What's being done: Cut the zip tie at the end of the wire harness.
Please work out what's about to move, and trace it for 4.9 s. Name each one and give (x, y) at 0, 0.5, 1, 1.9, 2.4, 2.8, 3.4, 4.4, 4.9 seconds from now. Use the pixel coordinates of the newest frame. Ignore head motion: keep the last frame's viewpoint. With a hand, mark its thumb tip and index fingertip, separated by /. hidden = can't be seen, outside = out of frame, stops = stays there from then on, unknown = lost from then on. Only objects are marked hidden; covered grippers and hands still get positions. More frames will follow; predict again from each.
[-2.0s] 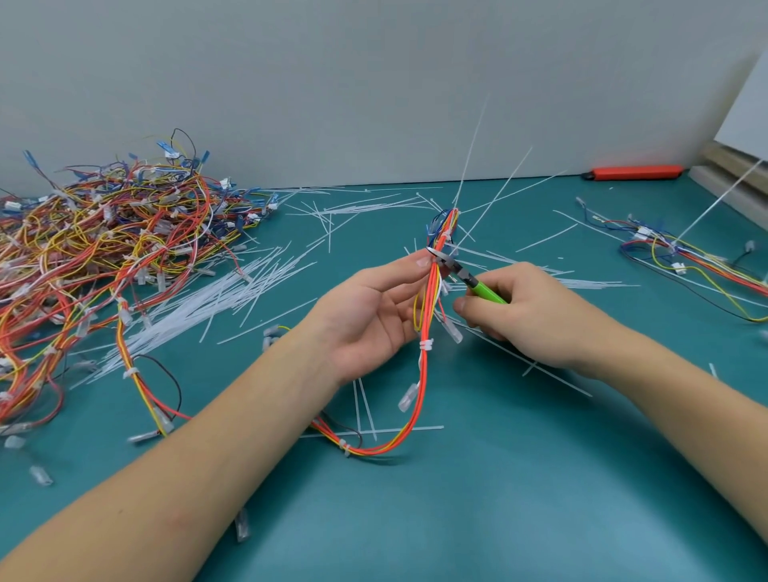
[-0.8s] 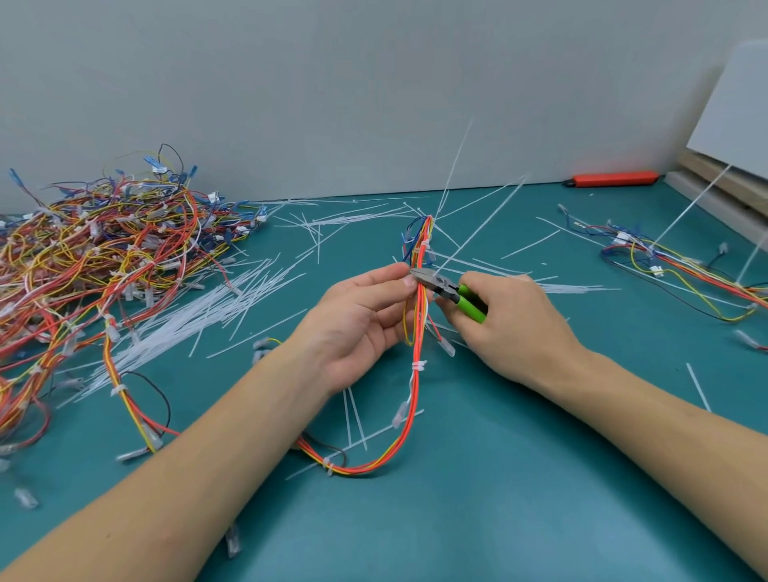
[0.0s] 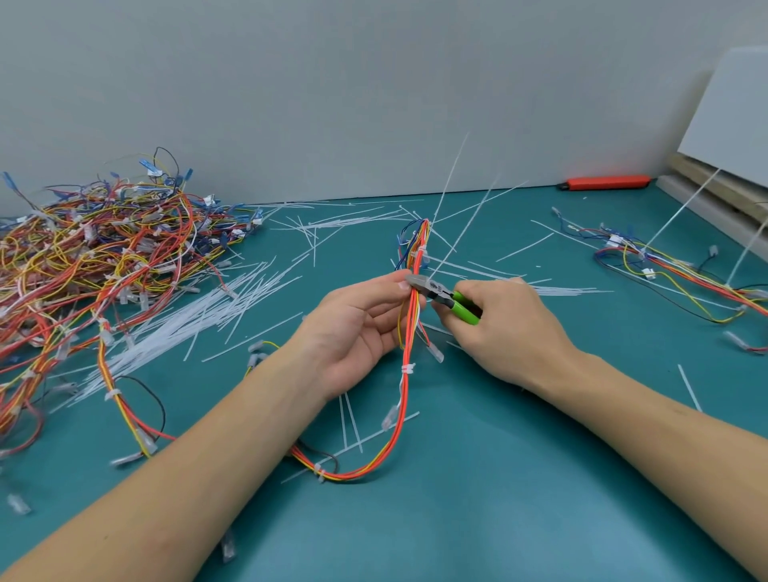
right hand: (440, 303)/(478, 323) (434, 302)/(469, 322) (429, 302)/(456, 315) (435, 302)/(468, 322) (439, 302)/(434, 296) (433, 301)/(479, 327) (431, 302)/(452, 316) (434, 303)/(472, 325) (435, 302)/(470, 326)

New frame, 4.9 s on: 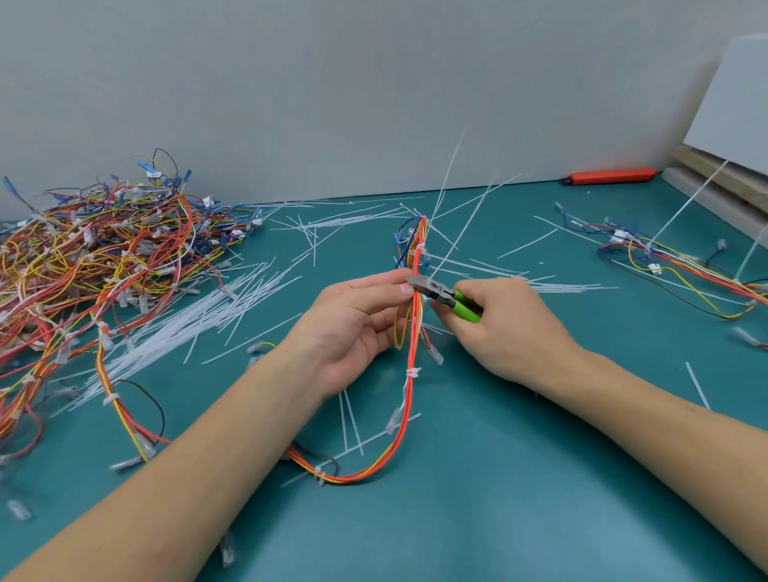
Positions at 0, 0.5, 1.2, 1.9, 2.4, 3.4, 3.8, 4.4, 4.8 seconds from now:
right hand: (435, 301)/(471, 325) (433, 306)/(439, 308) (440, 301)/(454, 315) (436, 306)/(453, 317) (434, 302)/(462, 317) (432, 300)/(476, 323) (432, 302)/(436, 288) (432, 304)/(442, 307) (439, 303)/(478, 324)

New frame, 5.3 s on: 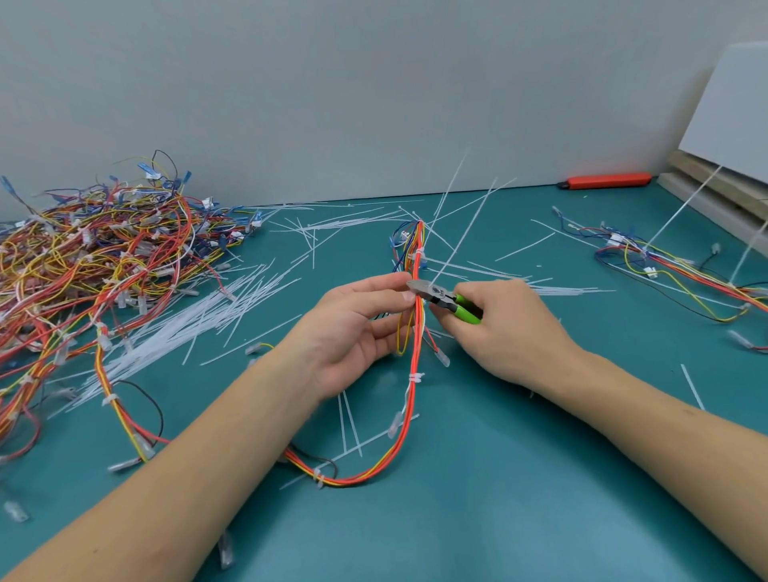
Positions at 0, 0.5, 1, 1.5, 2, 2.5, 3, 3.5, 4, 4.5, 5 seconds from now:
right hand: (435, 304)/(467, 324) (432, 307)/(441, 313) (433, 309)/(452, 322) (435, 304)/(480, 328) (438, 304)/(475, 323) (436, 307)/(464, 323) (436, 306)/(471, 327) (433, 308)/(460, 324) (434, 308)/(461, 325) (434, 310)/(456, 324) (438, 309)/(437, 312)

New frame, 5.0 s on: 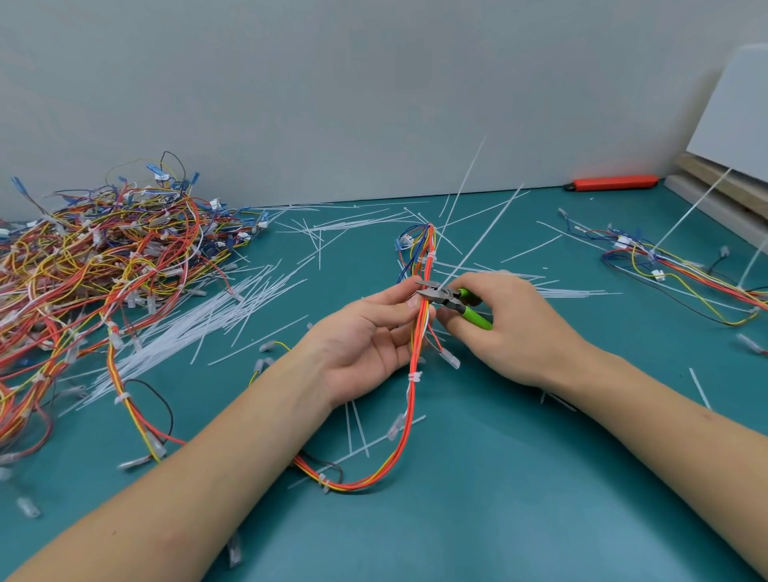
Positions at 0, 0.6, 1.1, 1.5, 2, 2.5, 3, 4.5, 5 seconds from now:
right hand: (444, 311)/(444, 313) (441, 308)/(437, 301) (441, 310)/(444, 314) (443, 305)/(478, 326) (441, 308)/(480, 328) (439, 308)/(460, 324) (441, 307)/(479, 329) (437, 304)/(478, 328) (441, 308)/(468, 322)

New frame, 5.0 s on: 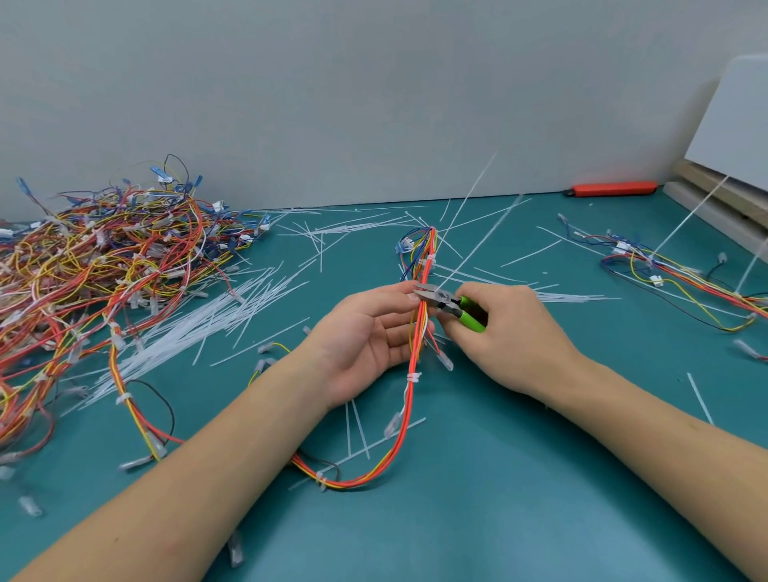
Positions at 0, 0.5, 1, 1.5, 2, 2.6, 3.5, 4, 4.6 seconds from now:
left hand: (419, 306)/(437, 292) (423, 306)/(435, 293) (430, 291)/(432, 316) (441, 306)/(443, 337) stops
right hand: (441, 312)/(468, 326) (437, 307)/(482, 332) (446, 302)/(477, 321) (451, 308)/(477, 325) (447, 303)/(488, 326) (450, 306)/(482, 326) (451, 307)/(486, 327) (449, 308)/(480, 326) (452, 314)/(460, 316)

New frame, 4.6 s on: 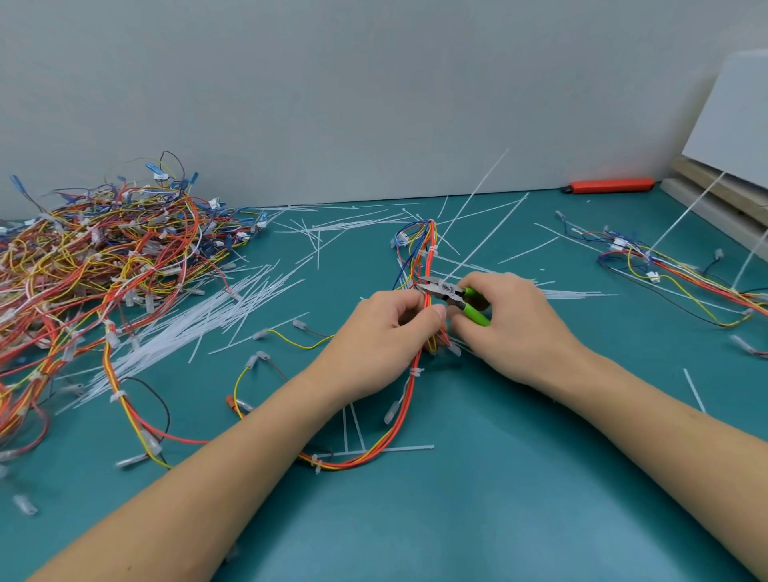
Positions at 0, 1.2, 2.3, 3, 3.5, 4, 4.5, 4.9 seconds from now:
green-handled cutting pliers: (460, 298) (461, 298) (449, 285) (439, 292) (440, 292) (442, 288) (442, 295) (443, 289)
red and yellow wire harness with zip ties: (415, 372) (414, 369) (400, 360) (384, 359) stops
left hand: (441, 304)/(440, 335) (439, 299)/(441, 331) (415, 280)/(431, 312) (401, 290)/(406, 296) (403, 288)/(409, 294) (407, 286)/(414, 298) stops
right hand: (450, 311)/(457, 313) (448, 321)/(454, 290) (457, 300)/(456, 297) (441, 311)/(445, 293) (440, 308)/(459, 309) (438, 309)/(456, 277) (440, 308)/(475, 326) (436, 307)/(453, 283)

